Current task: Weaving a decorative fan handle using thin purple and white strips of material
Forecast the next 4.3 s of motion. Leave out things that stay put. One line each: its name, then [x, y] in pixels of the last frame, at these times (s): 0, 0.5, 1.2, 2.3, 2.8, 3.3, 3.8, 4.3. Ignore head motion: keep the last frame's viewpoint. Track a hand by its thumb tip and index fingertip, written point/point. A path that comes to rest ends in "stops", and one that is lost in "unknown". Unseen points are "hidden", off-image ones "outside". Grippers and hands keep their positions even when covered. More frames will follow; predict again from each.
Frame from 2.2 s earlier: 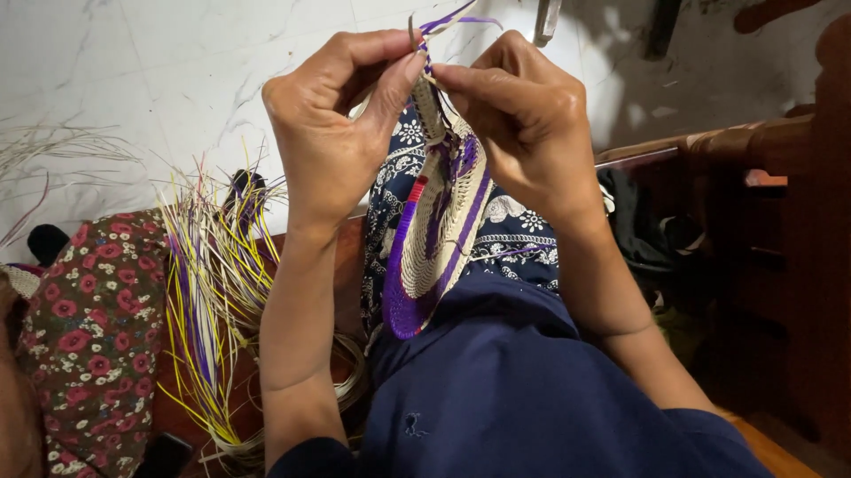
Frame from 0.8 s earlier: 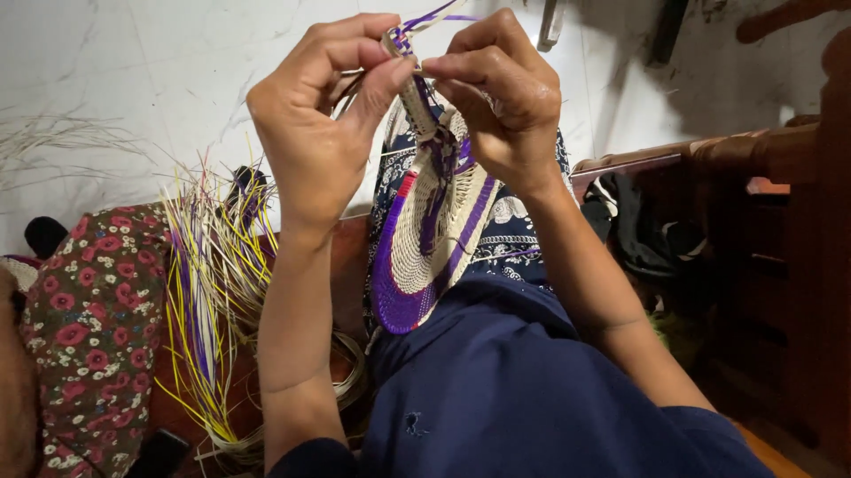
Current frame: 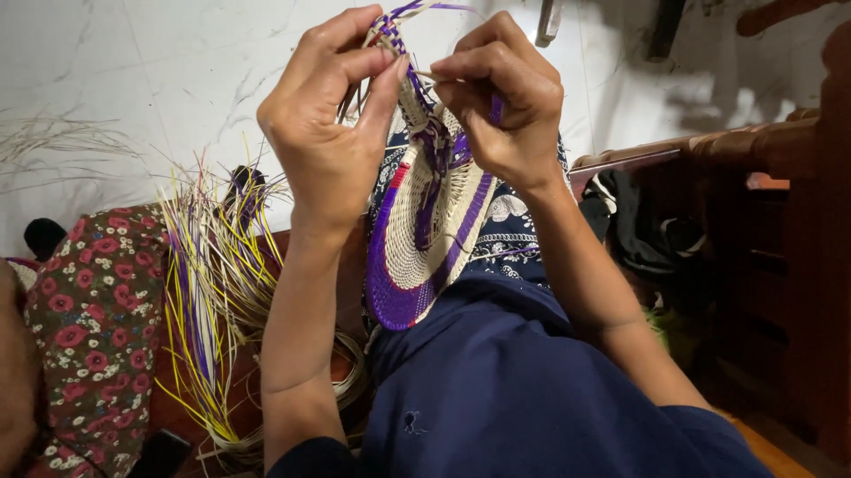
purple and white woven fan: [429, 203] [435, 204] [448, 214] [435, 220] [430, 217] [433, 213] stops
left hand: [404, 55]/[394, 54] [427, 74]/[414, 54] [434, 77]/[422, 42] [349, 68]/[344, 59] [396, 78]/[375, 79] [391, 69]/[375, 71] [396, 60]/[383, 66] [424, 77]/[389, 30]
right hand: [438, 79]/[436, 71] [430, 68]/[442, 61] [476, 114]/[465, 75] [431, 97]/[430, 88] [420, 94]/[413, 80] [423, 78]/[417, 76] [408, 93]/[430, 68] [440, 135]/[449, 128]

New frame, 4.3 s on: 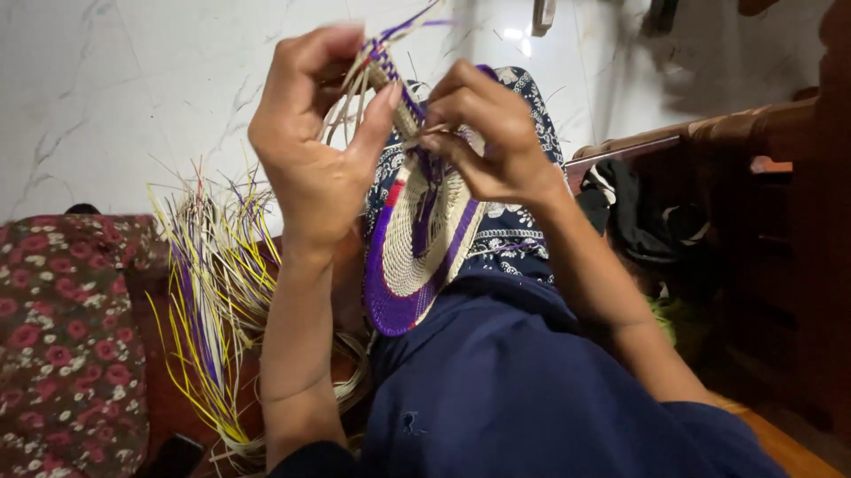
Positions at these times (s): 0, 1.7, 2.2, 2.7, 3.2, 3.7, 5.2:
purple and white woven fan: [423, 210] [509, 128] [538, 124] [520, 127] [510, 139] [510, 141] [538, 93]
knife with black handle: hidden outside outside outside [600, 174] [613, 158] [621, 152]
left hand: [399, 77]/[358, 32] [512, 133]/[484, 108] [523, 142]/[526, 151] [531, 147]/[530, 159] [519, 139]/[528, 135] [539, 139]/[542, 140] [605, 112]/[606, 110]

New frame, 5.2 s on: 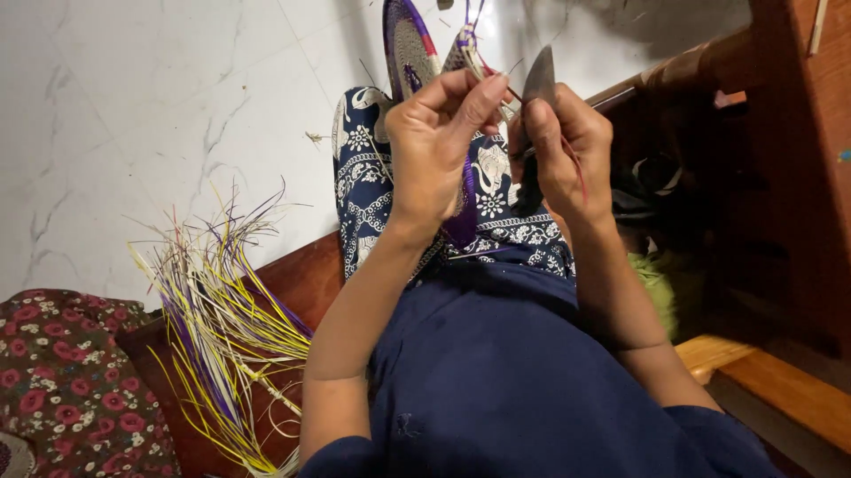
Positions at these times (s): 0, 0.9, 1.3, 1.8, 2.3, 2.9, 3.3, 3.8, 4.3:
purple and white woven fan: [432, 86] [422, 53] [421, 50] [446, 112] [434, 106] [415, 126] [392, 143] [383, 165] [370, 174]
knife with black handle: [535, 126] [531, 86] [538, 68] [569, 54] [615, 33] [537, 33] [481, 68] [438, 64] [430, 58]
left hand: [501, 92]/[505, 89] [513, 10]/[519, 9] [502, 8]/[517, 1] [517, 53]/[521, 70] outside/[450, 46] [436, 77]/[422, 61] [387, 113]/[394, 97] [389, 149]/[389, 144] [363, 156]/[369, 139]
right hand: [533, 104]/[522, 141] [515, 60]/[517, 101] [522, 51]/[520, 73] [533, 196]/[542, 187] [613, 18]/[612, 38] [518, 2]/[533, 39] [475, 59]/[482, 84] [401, 88]/[442, 112] [388, 85]/[428, 108]

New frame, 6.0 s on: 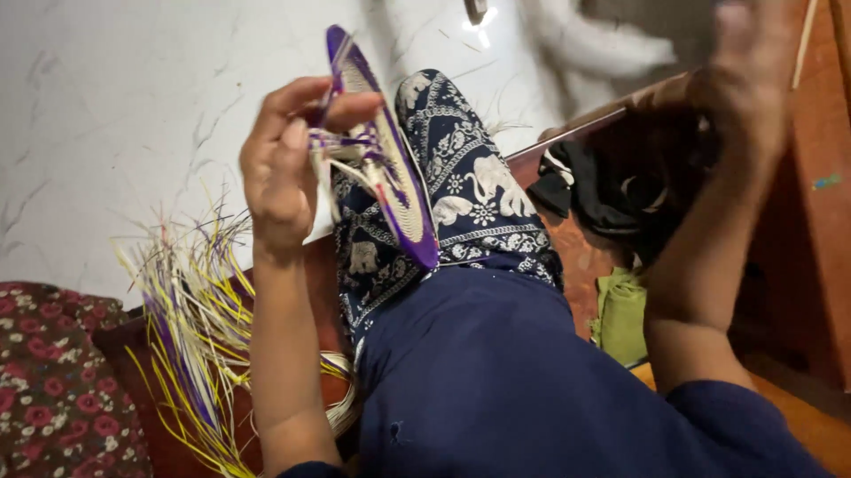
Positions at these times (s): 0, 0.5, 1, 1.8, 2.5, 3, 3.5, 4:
purple and white woven fan: [380, 153] [404, 145] [441, 178] [421, 167] [409, 181] [409, 176] stops
knife with black handle: hidden outside [802, 192] [802, 192] [802, 192] [802, 192] hidden hidden
thin wooden stick: [803, 42] [803, 42] [699, 42] [422, 39] [378, 33] hidden hidden hidden
left hand: [315, 129]/[331, 95] [353, 159]/[338, 124] [401, 66]/[365, 11] [370, 45]/[371, 21] [375, 86]/[369, 63] [343, 57]/[344, 56] [337, 57]/[337, 40] [333, 56]/[340, 46]
right hand: [738, 8]/outside outside/[843, 97] unknown

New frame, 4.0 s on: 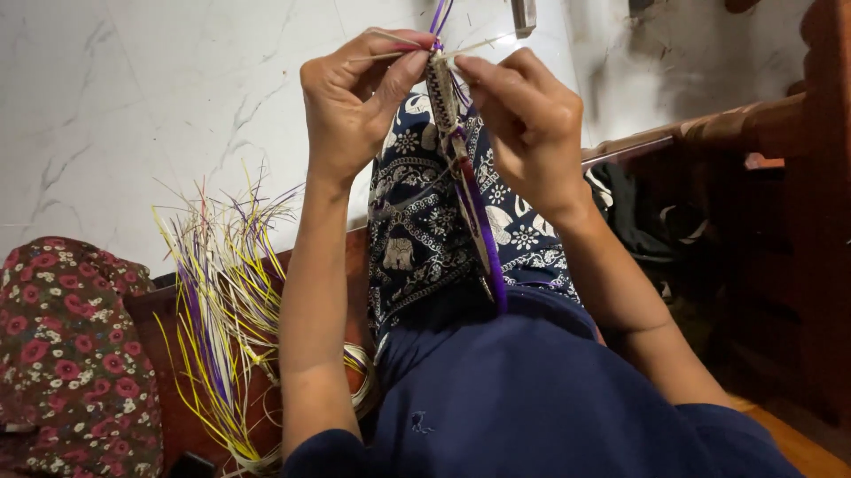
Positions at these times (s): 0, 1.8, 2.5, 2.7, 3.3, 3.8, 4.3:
purple and white woven fan: [468, 179] [472, 145] [472, 147] [471, 145] [468, 151] stops
right hand: [474, 91]/[462, 57] [491, 26]/[464, 15] [465, 21]/[466, 17] [468, 23]/[464, 20] [460, 29]/[460, 21] [461, 20]/[456, 19] [466, 22]/[458, 23]

